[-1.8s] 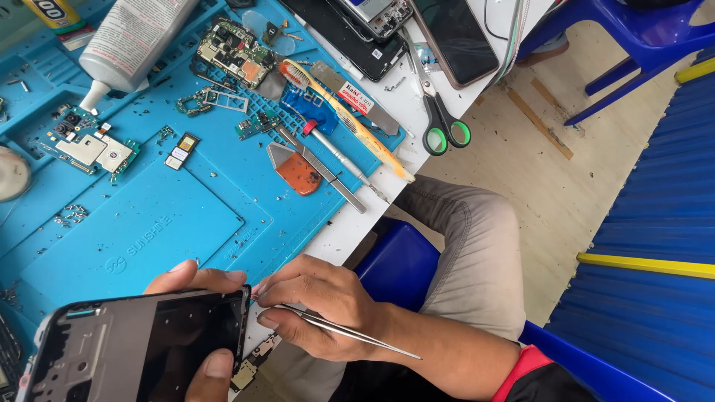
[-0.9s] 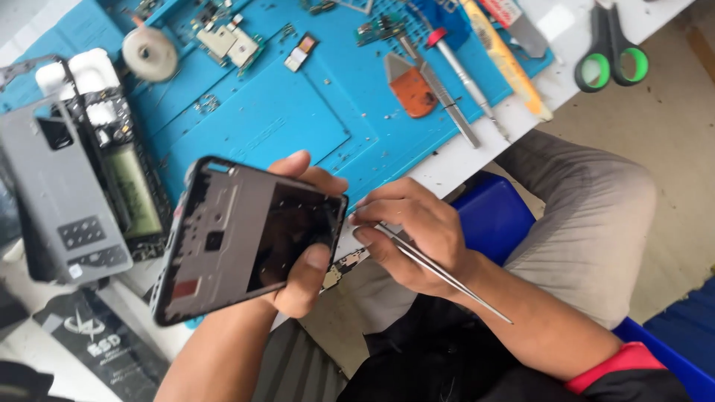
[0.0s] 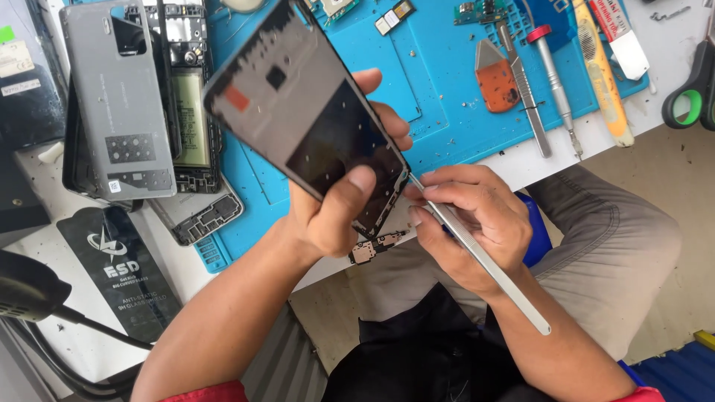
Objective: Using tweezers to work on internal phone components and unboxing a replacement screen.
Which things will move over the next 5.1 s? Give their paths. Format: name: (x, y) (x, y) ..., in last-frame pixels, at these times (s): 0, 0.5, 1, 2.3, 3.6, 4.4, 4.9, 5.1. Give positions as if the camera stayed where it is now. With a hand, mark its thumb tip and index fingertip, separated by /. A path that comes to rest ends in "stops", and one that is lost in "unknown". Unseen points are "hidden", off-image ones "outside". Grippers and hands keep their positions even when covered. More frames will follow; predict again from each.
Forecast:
grey and black phone midframe: (311, 121) (306, 119) (313, 135) (316, 115) (324, 99) (321, 94) (327, 106) (330, 104)
long metal tweezers: (478, 252) (497, 247) (501, 247) (480, 256) (483, 252) (489, 242) (480, 223) (480, 223)
left hand: (367, 171)/(371, 83) (365, 167)/(367, 76) (374, 196)/(377, 94) (363, 159)/(376, 81) (346, 147)/(383, 83) (352, 153)/(381, 75) (359, 160)/(389, 83) (359, 153)/(390, 83)
right hand: (414, 206)/(429, 193) (431, 201)/(440, 197) (429, 200)/(438, 199) (425, 199)/(438, 202) (422, 197)/(440, 201) (425, 182)/(441, 187) (416, 167)/(432, 167) (413, 165)/(431, 167)

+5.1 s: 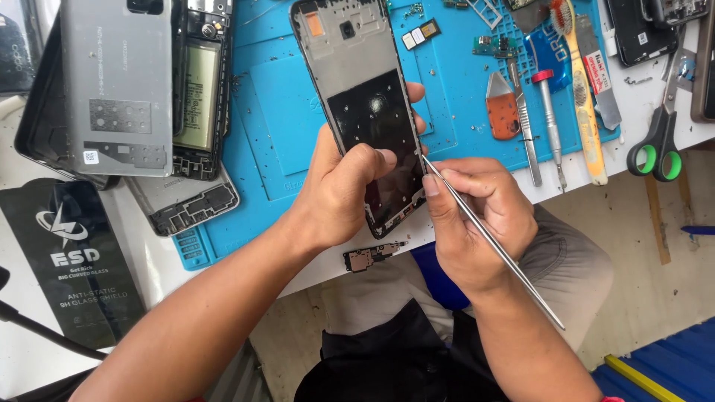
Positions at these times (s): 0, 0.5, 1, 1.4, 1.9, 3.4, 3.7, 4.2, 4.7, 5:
long metal tweezers: (493, 240) (486, 242) (489, 253) (503, 253) (551, 261) (514, 254) (514, 254) (512, 254) (495, 265) (496, 264)
left hand: (386, 158)/(421, 96) (389, 160)/(430, 105) (385, 164)/(414, 107) (383, 162)/(411, 102) (386, 155)/(400, 93) (392, 164)/(412, 87) (392, 162)/(410, 87) (391, 161)/(413, 86) (382, 151)/(413, 97) (389, 162)/(425, 103)
right hand: (432, 178)/(449, 182) (430, 166)/(450, 175) (448, 185)/(453, 178) (466, 192)/(469, 187) (497, 198)/(507, 193) (462, 208)/(480, 198) (465, 208)/(481, 199) (464, 210)/(481, 202) (454, 214)/(479, 214) (455, 213)/(481, 215)

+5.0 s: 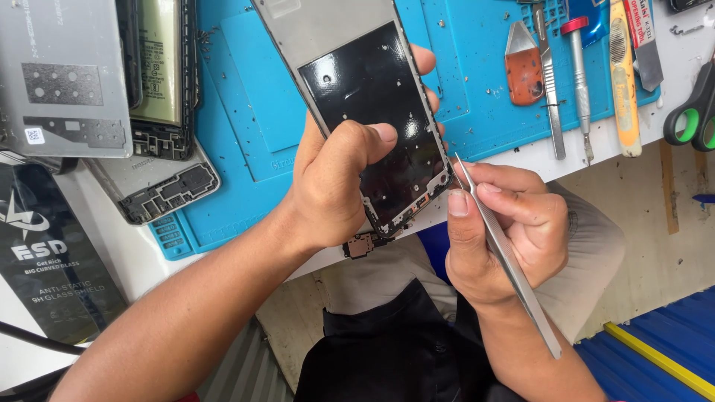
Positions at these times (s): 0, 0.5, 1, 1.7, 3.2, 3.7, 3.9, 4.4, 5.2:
grey and black phone midframe: (352, 69) (357, 71) (353, 68) (354, 88) (342, 72) (367, 85) (374, 89) (385, 97) (379, 94)
long metal tweezers: (506, 256) (520, 253) (524, 256) (519, 255) (521, 256) (516, 247) stops
left hand: (382, 138)/(426, 62) (385, 140)/(431, 62) (384, 141)/(427, 57) (395, 149)/(432, 63) (383, 136)/(415, 52) (397, 152)/(440, 70) (401, 158)/(446, 79) (407, 164)/(451, 85) (405, 163)/(449, 83)
right hand: (459, 196)/(490, 198) (476, 196)/(507, 197) (474, 201)/(502, 199) (467, 196)/(496, 194) (475, 199)/(502, 199) (467, 191)/(497, 189) (466, 190)/(498, 186) (475, 194)/(508, 193) (470, 194)/(499, 192)

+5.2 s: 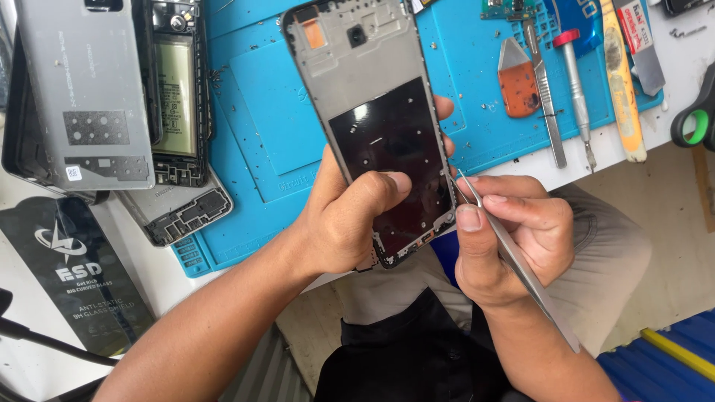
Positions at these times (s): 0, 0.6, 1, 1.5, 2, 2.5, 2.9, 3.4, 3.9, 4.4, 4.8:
grey and black phone midframe: (374, 121) (365, 87) (361, 93) (357, 99) (352, 93) (360, 95) (358, 96) (363, 96) (364, 94) (365, 95) (356, 94)
long metal tweezers: (517, 261) (505, 275) (510, 274) (508, 271) (506, 267) (505, 267) (505, 268) (503, 270) (498, 273) (500, 274) (505, 271)
left hand: (401, 184)/(442, 106) (384, 151)/(401, 76) (378, 152)/(395, 75) (381, 154)/(394, 76) (380, 152)/(391, 73) (388, 155)/(403, 73) (387, 155)/(402, 74) (392, 156)/(406, 73) (391, 156)/(405, 74) (392, 157)/(406, 76) (388, 151)/(401, 74)
right hand: (468, 209)/(497, 206) (458, 232)/(491, 227) (464, 234)/(495, 225) (463, 228)/(492, 221) (461, 225)/(490, 218) (462, 224)/(489, 219) (461, 226)/(490, 219) (459, 226)/(485, 220) (454, 230)/(479, 221) (459, 232)/(481, 222) (464, 230)/(486, 225)

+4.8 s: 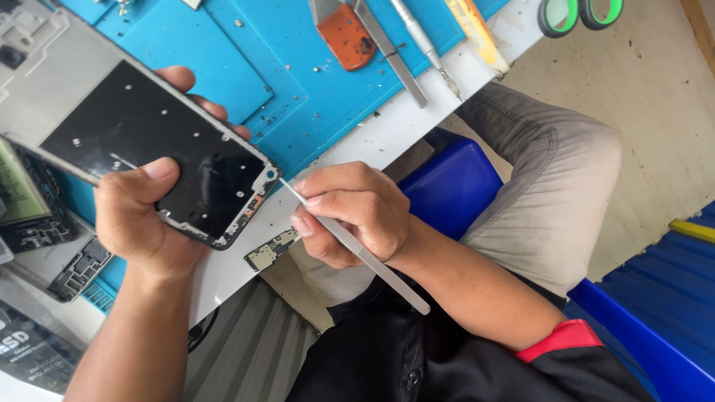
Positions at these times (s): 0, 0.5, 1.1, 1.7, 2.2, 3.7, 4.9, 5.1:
grey and black phone midframe: (109, 125) (105, 125) (116, 123) (146, 119) (151, 123) (161, 124) (188, 133) (184, 138)
long metal tweezers: (353, 243) (358, 243) (390, 211) (357, 198) (358, 197) (347, 206) (329, 187) (332, 187)
left hand: (166, 171)/(182, 79) (163, 175)/(184, 75) (174, 180)/(188, 80) (194, 171)/(197, 85) (196, 173)/(200, 84) (197, 176)/(214, 89) (217, 189)/(244, 118) (215, 189)/(244, 129)
right hand: (302, 216)/(316, 205) (307, 209)/(321, 198) (325, 171)/(349, 151) (288, 167)/(314, 146) (291, 168)/(317, 145) (285, 168)/(312, 156) (265, 146)/(290, 130) (266, 144)/(291, 128)

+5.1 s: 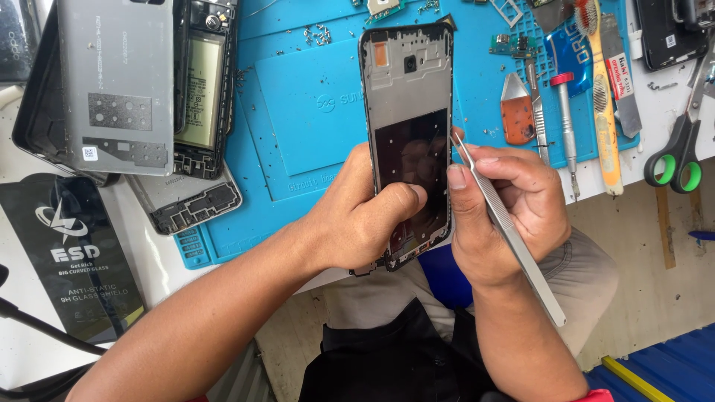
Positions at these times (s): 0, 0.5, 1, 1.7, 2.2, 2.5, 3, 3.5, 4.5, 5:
grey and black phone midframe: (408, 138) (409, 142) (418, 148) (421, 149) (416, 144) (404, 140) (372, 108) (420, 151) (437, 172) (441, 174)
long metal tweezers: (507, 228) (508, 236) (514, 223) (529, 228) (515, 224) (518, 223) (633, 227) (608, 166) (491, 155) (562, 138)
left hand: (418, 191)/(460, 153) (416, 190)/(457, 144) (426, 199)/(412, 199) (425, 199)/(419, 201) (425, 193)/(413, 198) (416, 190)/(429, 173) (404, 166)/(431, 97) (427, 206)/(470, 150) (425, 218)/(410, 208) (429, 221)/(433, 219)
right hand: (458, 170)/(487, 167) (457, 171)/(485, 173) (467, 158)/(494, 160) (479, 169)/(500, 165) (467, 162)/(483, 155) (468, 163)/(491, 150) (544, 170)/(514, 188) (514, 164)/(493, 143) (476, 153)/(492, 174) (521, 163)/(512, 187)

